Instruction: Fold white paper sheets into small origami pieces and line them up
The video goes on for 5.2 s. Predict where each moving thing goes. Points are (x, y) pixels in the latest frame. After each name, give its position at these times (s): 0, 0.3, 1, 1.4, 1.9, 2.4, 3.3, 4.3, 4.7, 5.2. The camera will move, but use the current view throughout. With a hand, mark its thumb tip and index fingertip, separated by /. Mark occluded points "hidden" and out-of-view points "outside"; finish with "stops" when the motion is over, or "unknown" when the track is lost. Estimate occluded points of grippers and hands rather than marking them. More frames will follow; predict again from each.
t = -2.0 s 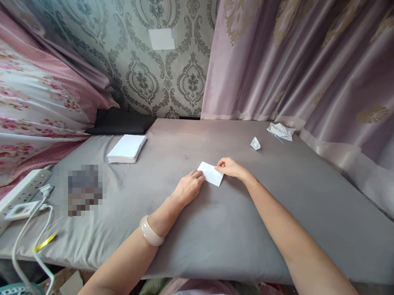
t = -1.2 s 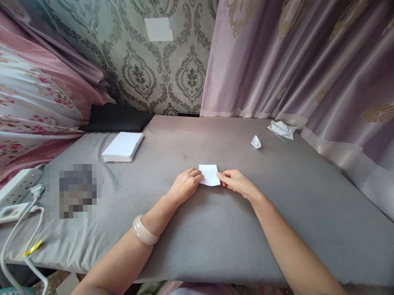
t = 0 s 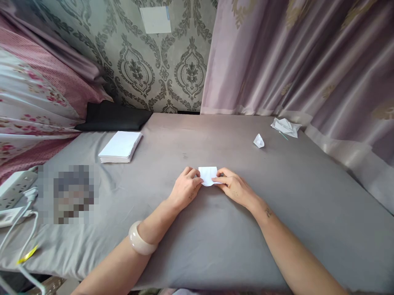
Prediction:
left hand: (202, 182)/(205, 184) (202, 181)/(203, 183) (201, 174)/(199, 181) (201, 174)/(198, 182) (200, 173)/(198, 182) (201, 174)/(197, 182) (198, 189)/(208, 181) (198, 177)/(198, 175) (200, 179)/(204, 179) (196, 184)/(204, 178)
right hand: (217, 184)/(210, 182) (217, 182)/(214, 186) (214, 172)/(218, 181) (214, 172)/(218, 180) (214, 172)/(218, 179) (214, 172)/(218, 178) (200, 188)/(198, 171) (215, 178)/(216, 168) (216, 175)/(209, 169) (219, 180)/(208, 178)

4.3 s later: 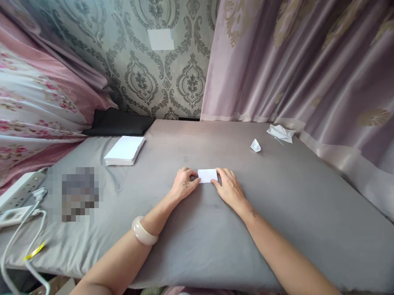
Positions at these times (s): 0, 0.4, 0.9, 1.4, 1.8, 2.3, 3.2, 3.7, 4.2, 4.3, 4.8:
left hand: (198, 179)/(198, 177) (200, 181)/(204, 180) (196, 186)/(204, 180) (203, 181)/(204, 182) (203, 181)/(204, 183) (203, 181)/(202, 184) (204, 180)/(201, 184) (201, 181)/(207, 181) (201, 192)/(210, 186) (199, 192)/(210, 185) (194, 183)/(204, 183)
right hand: (214, 180)/(215, 170) (215, 177)/(208, 171) (218, 181)/(208, 180) (215, 183)/(210, 183) (215, 181)/(214, 186) (216, 177)/(217, 180) (215, 178)/(218, 180) (215, 178)/(218, 180) (201, 197)/(204, 180) (200, 198)/(205, 182) (205, 196)/(213, 183)

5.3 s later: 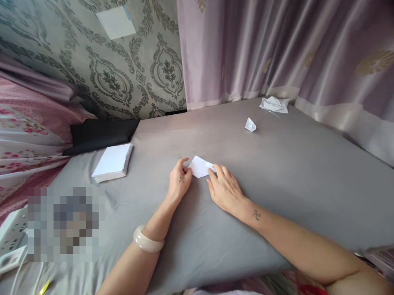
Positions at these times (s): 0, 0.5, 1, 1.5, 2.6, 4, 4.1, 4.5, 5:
left hand: (189, 171)/(191, 161) (190, 181)/(195, 173) (201, 181)/(204, 180) (202, 176)/(202, 178) (199, 172)/(197, 176) (198, 171)/(197, 170) (199, 171)/(201, 168) (200, 176)/(203, 177) (202, 183)/(205, 178)
right hand: (209, 180)/(208, 170) (204, 183)/(202, 171) (208, 178)/(202, 172) (211, 178)/(207, 178) (208, 173)/(210, 178) (209, 173)/(202, 169) (212, 172)/(201, 169) (216, 174)/(203, 173) (217, 183)/(205, 174)

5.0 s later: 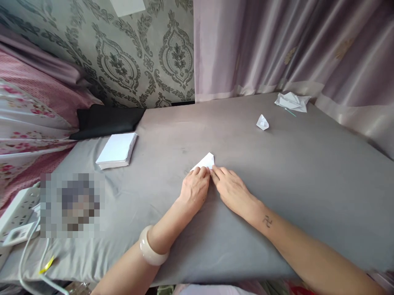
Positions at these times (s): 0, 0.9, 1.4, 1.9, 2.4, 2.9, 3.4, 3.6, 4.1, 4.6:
white folded paper sheet: (206, 162) (204, 162) (202, 166) (202, 167) (202, 165) (205, 166) (212, 171) stops
left hand: (205, 180)/(209, 175) (214, 186)/(211, 172) (219, 197)/(215, 177) (209, 187)/(204, 174) (212, 181)/(213, 167) (202, 171)/(195, 166) (209, 173)/(205, 161) (211, 175)/(207, 164) (210, 176)/(208, 166) (209, 176)/(206, 170)
right hand: (221, 182)/(209, 171) (220, 182)/(209, 170) (220, 181)/(209, 170) (220, 181)/(209, 171) (218, 180)/(207, 172) (209, 167)/(203, 160) (217, 173)/(215, 164) (218, 174)/(215, 164) (218, 174)/(213, 163) (218, 174)/(212, 167)

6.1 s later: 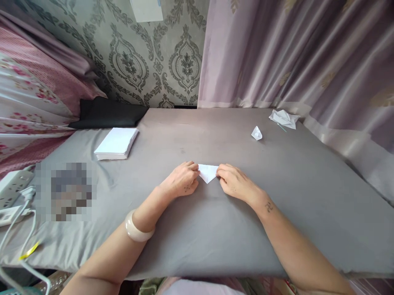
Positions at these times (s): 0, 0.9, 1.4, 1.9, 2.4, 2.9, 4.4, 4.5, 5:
white folded paper sheet: (207, 173) (208, 173) (208, 177) (209, 165) (206, 166) stops
left hand: (196, 178)/(198, 180) (202, 170)/(197, 171) (205, 175)/(202, 174) (204, 166)/(204, 166) (200, 169)/(198, 172) (195, 168)/(195, 169) (195, 165)/(191, 168) (195, 166)/(191, 169) (194, 166)/(193, 160)
right hand: (223, 177)/(215, 180) (216, 173)/(220, 179) (215, 176)/(213, 170) (218, 165)/(213, 167) (214, 171)/(211, 174) (215, 170)/(213, 174) unknown

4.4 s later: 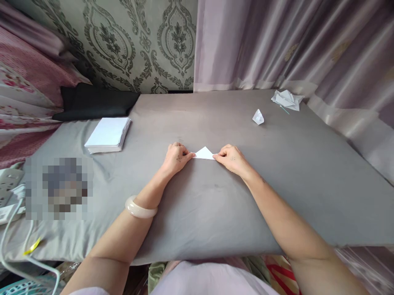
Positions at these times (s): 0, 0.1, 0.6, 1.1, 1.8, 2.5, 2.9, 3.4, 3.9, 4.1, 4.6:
white folded paper sheet: (204, 154) (205, 154) (205, 153) (207, 153) (202, 153) (209, 158) (215, 154) (212, 157) stops
left hand: (194, 154)/(190, 157) (194, 154)/(190, 158) (193, 154)/(192, 149) (200, 166)/(202, 158) (193, 166)/(194, 162) (207, 164)/(208, 159) (209, 158)/(212, 158) (213, 156)/(218, 157) (213, 158)/(217, 160) (212, 157)/(216, 154) (213, 157)/(217, 155)

